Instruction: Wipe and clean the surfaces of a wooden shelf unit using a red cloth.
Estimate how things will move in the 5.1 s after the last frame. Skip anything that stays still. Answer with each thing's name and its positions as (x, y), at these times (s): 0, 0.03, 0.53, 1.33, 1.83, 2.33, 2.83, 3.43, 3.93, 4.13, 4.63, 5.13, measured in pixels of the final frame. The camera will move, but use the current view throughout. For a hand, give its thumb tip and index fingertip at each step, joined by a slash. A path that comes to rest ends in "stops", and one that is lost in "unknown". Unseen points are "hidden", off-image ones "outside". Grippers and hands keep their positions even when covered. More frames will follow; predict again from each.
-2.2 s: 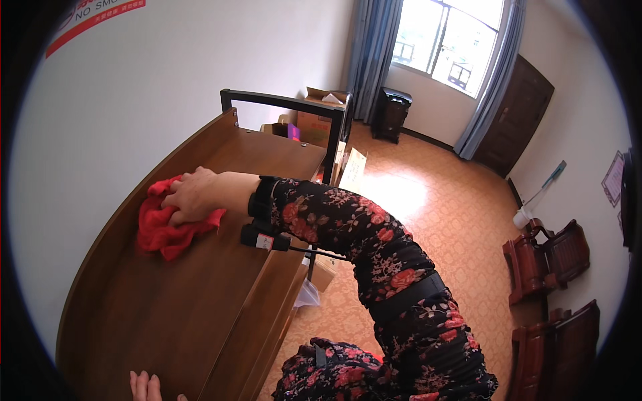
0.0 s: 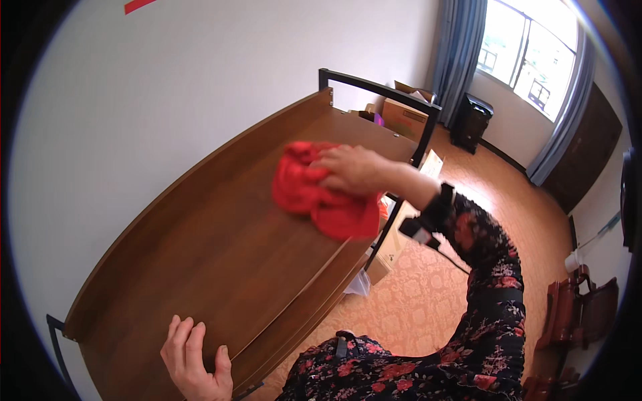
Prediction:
red cloth: (323, 190) (326, 177) (286, 213) (284, 242) (294, 197) (236, 290) (345, 136) (252, 243) (271, 181) (230, 289) (352, 128) (341, 133)
left hand: (220, 347)/(199, 327) (221, 347)/(200, 327) (224, 367)/(201, 351) (237, 345)/(218, 321) (160, 371)/(138, 349) (134, 382)/(119, 364) (130, 385)/(121, 375) (156, 361)/(145, 350) (212, 370)/(195, 359) (203, 375)/(185, 362) outside (155, 400)/(142, 393)
right hand: (321, 191)/(310, 172) (325, 172)/(316, 155) (293, 216)/(274, 192) (305, 251)/(285, 226) (290, 207)/(285, 185) (251, 306)/(226, 278) (336, 130)/(340, 118) (263, 251)/(243, 226) (265, 198)/(270, 180) (247, 299)/(220, 275) (348, 127)/(357, 118) (337, 129)/(345, 118)

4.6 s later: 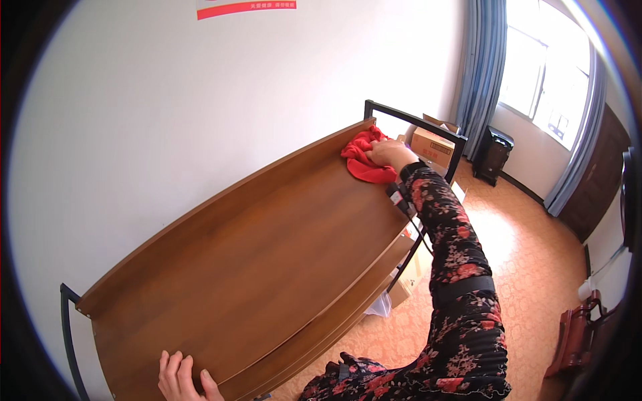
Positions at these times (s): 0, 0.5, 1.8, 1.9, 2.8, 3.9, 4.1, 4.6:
red cloth: (368, 155) (358, 159) (376, 157) (356, 166) (340, 188) (188, 319) (165, 318) (147, 285)
left hand: (200, 373)/(186, 361) (155, 357)/(144, 350) (178, 281)/(168, 269) (176, 283)/(166, 272) (171, 288)/(162, 279) (152, 367)/(136, 353) (163, 381)/(147, 367) (159, 393)/(144, 381)
right hand: (364, 154)/(374, 147) (354, 156)/(363, 146) (370, 154)/(379, 146) (345, 167)/(355, 160) (338, 189)/(343, 175) (195, 334)/(175, 309) (162, 329)/(149, 306) (148, 286)/(143, 265)

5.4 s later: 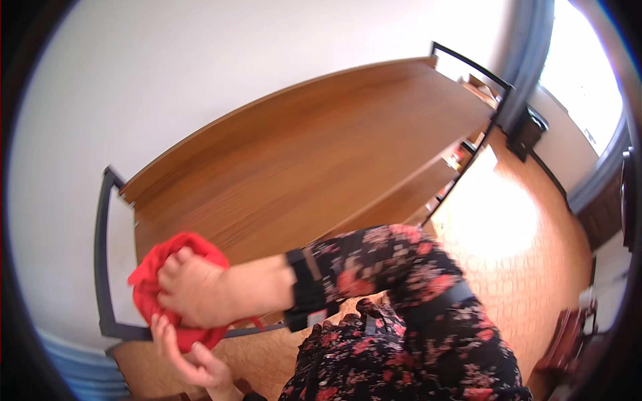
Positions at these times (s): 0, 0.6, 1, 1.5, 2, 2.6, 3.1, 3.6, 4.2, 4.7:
red cloth: (181, 288) (309, 255) (394, 185) (302, 231) (412, 176) (401, 163) (391, 192) (402, 171) (409, 195) (383, 217)
left hand: (190, 341)/(165, 322) (196, 292)/(182, 270) (222, 272)/(209, 256) (142, 197)/(140, 177) (150, 204)/(151, 188) (140, 213)/(138, 199) (133, 209)/(130, 195) (141, 214)/(141, 200) (140, 217)/(140, 206) (136, 212)/(137, 200)
right hand: (187, 315)/(179, 293) (312, 257)/(304, 245) (377, 190)/(385, 177) (303, 242)/(300, 229) (363, 156)/(367, 148) (395, 163)/(398, 154) (381, 206)/(388, 187) (387, 157)/(394, 146) (399, 205)/(406, 188) (363, 193)/(359, 180)

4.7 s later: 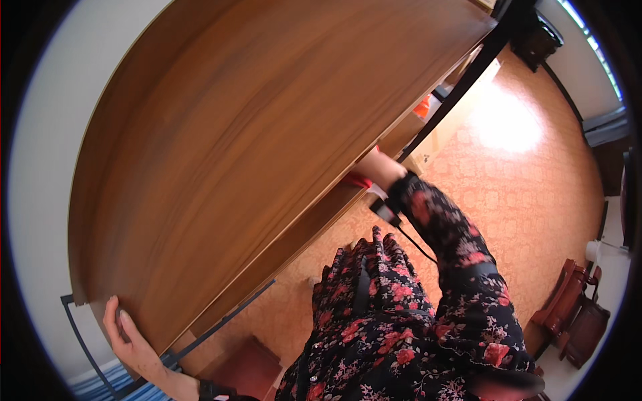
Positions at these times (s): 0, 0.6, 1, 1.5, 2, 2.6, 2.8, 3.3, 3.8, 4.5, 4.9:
red cloth: (361, 178) (304, 240) (331, 219) (363, 194) (271, 227) (337, 149) (304, 208) (330, 174) (314, 186) (320, 177) (331, 217)
left hand: (119, 312)/(114, 297) (125, 312)/(123, 300) (124, 308)/(122, 293) (154, 332)/(138, 311) (146, 299)/(146, 266) (174, 281)/(162, 248) (178, 277)/(166, 250) (177, 278)/(164, 255) (173, 281)/(163, 248) (170, 290)/(157, 260) (176, 330)/(163, 302)
right hand: (332, 153)/(326, 135) (310, 234)/(296, 219) (296, 212)/(292, 196) (335, 164)/(332, 148) (268, 224)/(264, 212) (322, 147)/(326, 137) (295, 210)/(288, 195) (346, 157)/(343, 136) (273, 200)/(263, 181) (283, 169)/(283, 155) (326, 227)/(314, 212)

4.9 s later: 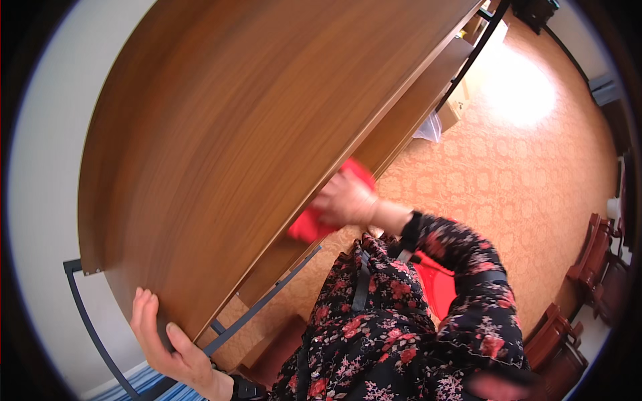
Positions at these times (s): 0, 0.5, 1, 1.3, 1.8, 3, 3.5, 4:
red cloth: (329, 203) (370, 138) (406, 81) (375, 104) (305, 161) hidden hidden (378, 105)
left hand: (166, 326)/(152, 297) (173, 346)/(160, 322) (157, 334)/(147, 307) (171, 299)/(140, 259) (192, 229)/(158, 179) (211, 221)/(177, 170) (193, 266)/(168, 229) (202, 216)/(173, 175)
right hand: (324, 213)/(311, 198) (388, 68)/(398, 50) (354, 77)/(363, 56) (321, 108)/(327, 86) (284, 176)/(277, 157) (270, 127)/(265, 112) (298, 116)/(288, 104) (312, 114)/(320, 92)

